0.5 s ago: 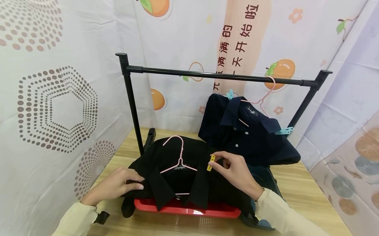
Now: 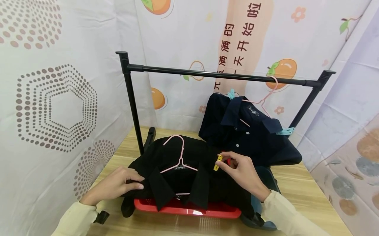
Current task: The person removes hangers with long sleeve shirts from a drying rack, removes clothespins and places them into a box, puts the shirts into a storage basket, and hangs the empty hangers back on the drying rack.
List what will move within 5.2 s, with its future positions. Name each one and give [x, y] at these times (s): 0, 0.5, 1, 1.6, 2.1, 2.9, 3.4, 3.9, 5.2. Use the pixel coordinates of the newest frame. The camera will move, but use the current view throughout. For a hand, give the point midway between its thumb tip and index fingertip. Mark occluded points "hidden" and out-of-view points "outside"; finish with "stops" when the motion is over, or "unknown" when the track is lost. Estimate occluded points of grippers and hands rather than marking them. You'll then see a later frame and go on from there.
yellow clothespin: [218, 163] [223, 165] [230, 167] [240, 171] [249, 178] [258, 191] [261, 196] [264, 197] [264, 204]
right hand: [217, 162] [223, 163] [230, 166] [240, 169] [248, 175] [256, 189] [259, 196] [262, 201] [256, 191]

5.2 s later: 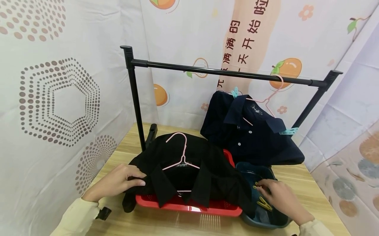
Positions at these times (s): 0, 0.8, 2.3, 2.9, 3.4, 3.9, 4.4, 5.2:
pink hanger: [183, 161] [183, 161] [177, 155] [165, 149] [169, 153] stops
black long sleeve shirt: [187, 176] [188, 177] [193, 169] [192, 164] [193, 167] [193, 165] [192, 163] [190, 162]
left hand: [143, 183] [143, 183] [164, 162] [155, 157] [155, 158] [154, 161] [157, 156] [155, 156]
right hand: [257, 190] [235, 188] [233, 177] [244, 173] [235, 173] [240, 168] unknown

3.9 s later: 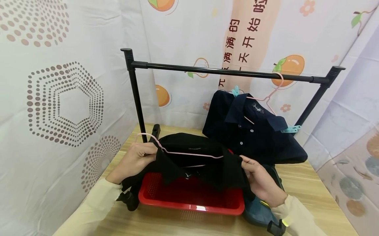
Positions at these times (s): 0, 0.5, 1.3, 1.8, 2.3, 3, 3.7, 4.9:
pink hanger: [168, 152] [169, 149] [169, 151] [166, 149] [167, 152] [168, 151] [171, 151] [186, 145]

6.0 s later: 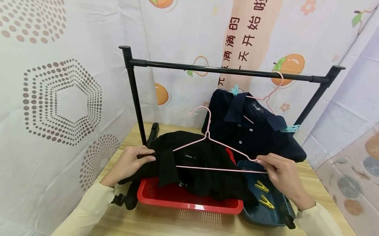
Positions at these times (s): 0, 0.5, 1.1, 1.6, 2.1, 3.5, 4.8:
pink hanger: [208, 138] [217, 139] [228, 136] [229, 129] [231, 124] [217, 88] [197, 96]
left hand: [153, 158] [153, 159] [155, 166] [156, 174] [136, 180] [139, 186] [138, 185]
right hand: [259, 163] [268, 166] [277, 168] [276, 166] [274, 163] [262, 127] [237, 134]

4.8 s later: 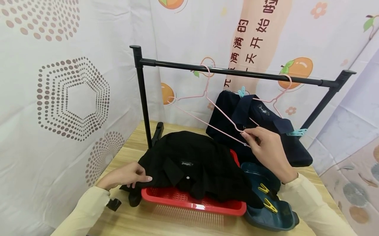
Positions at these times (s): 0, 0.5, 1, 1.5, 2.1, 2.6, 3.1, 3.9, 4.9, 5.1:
black long sleeve shirt: [192, 168] [193, 167] [193, 167] [193, 166] [193, 165] [193, 166] [193, 165] [194, 156] [193, 164] [194, 163]
left hand: [143, 183] [137, 170] [137, 177] [138, 165] [165, 187] [166, 159] [168, 140] [165, 132] [166, 177] [166, 154]
right hand: [243, 136] [242, 173] [244, 185] [244, 173] [214, 186] [221, 166] [220, 149] [226, 136] [221, 183] [223, 161]

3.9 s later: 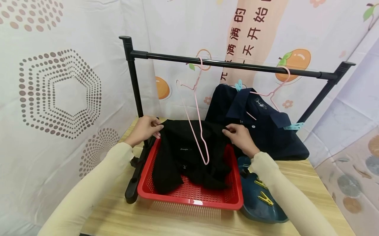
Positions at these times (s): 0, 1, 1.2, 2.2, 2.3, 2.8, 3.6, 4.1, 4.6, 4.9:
black long sleeve shirt: [191, 152] [189, 160] [190, 159] [191, 154] [191, 154] [190, 168] [191, 171] stops
left hand: [160, 128] [162, 174] [161, 151] [159, 129] [161, 132] [158, 181] [165, 176] [164, 186] [163, 174] [157, 169]
right hand: [223, 131] [218, 179] [219, 157] [223, 135] [225, 135] [225, 186] [214, 188] [217, 193] [216, 191] [218, 186]

